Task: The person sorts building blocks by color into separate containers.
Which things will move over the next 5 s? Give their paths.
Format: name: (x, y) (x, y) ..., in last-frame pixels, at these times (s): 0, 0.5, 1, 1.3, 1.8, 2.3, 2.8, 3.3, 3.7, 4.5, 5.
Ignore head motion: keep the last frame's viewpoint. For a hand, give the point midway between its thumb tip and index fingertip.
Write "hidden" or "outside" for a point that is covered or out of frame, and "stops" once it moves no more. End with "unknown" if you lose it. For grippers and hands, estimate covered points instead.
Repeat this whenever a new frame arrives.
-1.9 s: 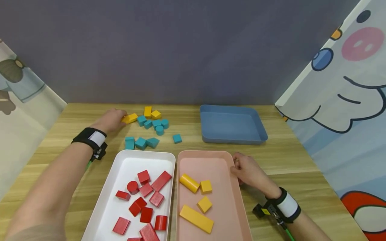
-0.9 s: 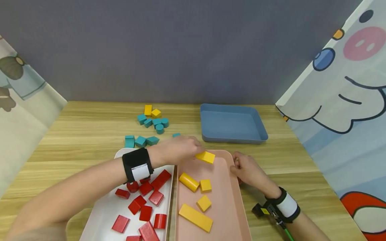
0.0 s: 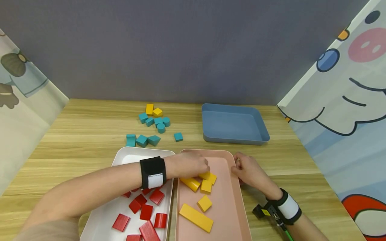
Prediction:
yellow square block: (158, 112) (158, 112) (158, 112) (158, 112) (159, 112) (181, 111) (223, 182) (222, 204) (221, 222) stops
left hand: (205, 179) (201, 152) (163, 107) (161, 110) (162, 113) (185, 115) (224, 181) (225, 230) (224, 213) (152, 107) (153, 110)

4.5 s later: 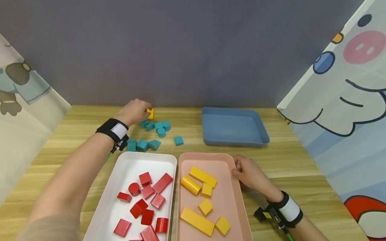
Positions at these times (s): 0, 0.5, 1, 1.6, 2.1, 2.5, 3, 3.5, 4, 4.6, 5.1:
yellow rectangular block: (150, 114) (151, 115) (151, 117) (174, 121) (185, 173) (200, 239) outside (196, 240) (194, 238) outside outside
left hand: (153, 111) (154, 114) (147, 120) (177, 124) (207, 217) outside outside outside outside (199, 192) (206, 139)
right hand: (235, 169) (234, 170) (234, 170) (235, 169) (235, 169) (235, 169) (236, 168) (236, 168) (235, 169) (232, 170) (222, 173)

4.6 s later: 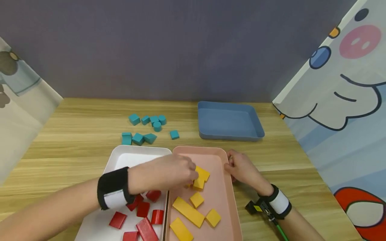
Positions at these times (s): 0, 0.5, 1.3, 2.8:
blue tray: (230, 121) (230, 121) (221, 129) (209, 136)
left hand: (194, 185) (201, 133) (196, 149) (176, 163)
right hand: (227, 164) (217, 167) (230, 160) (205, 96)

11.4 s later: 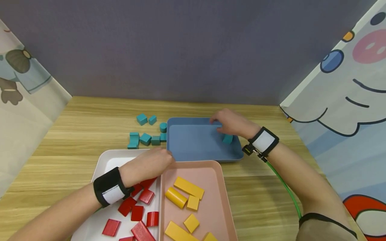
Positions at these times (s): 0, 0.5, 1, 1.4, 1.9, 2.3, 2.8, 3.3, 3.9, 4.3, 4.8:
teal cylinder block: (163, 127) (163, 127) (163, 127) (162, 124) (160, 120) (189, 118) (211, 129) (213, 134) stops
right hand: (214, 128) (179, 122) (158, 125) (161, 126) (159, 123) (185, 122) (210, 132) (213, 137) (212, 136) (195, 123) (157, 131)

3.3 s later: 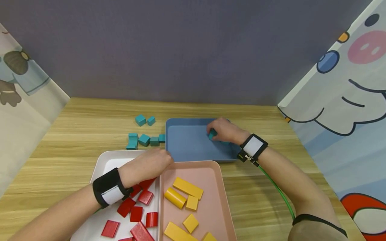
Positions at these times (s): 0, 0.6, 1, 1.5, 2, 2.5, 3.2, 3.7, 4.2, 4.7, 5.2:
teal cube block: (144, 140) (144, 140) (144, 140) (144, 140) (142, 139) (146, 130) (191, 127) (212, 145) (221, 150) stops
right hand: (211, 138) (211, 136) (194, 124) (156, 132) (141, 140) (145, 131) (190, 127) (212, 146) (221, 151) (211, 130) unknown

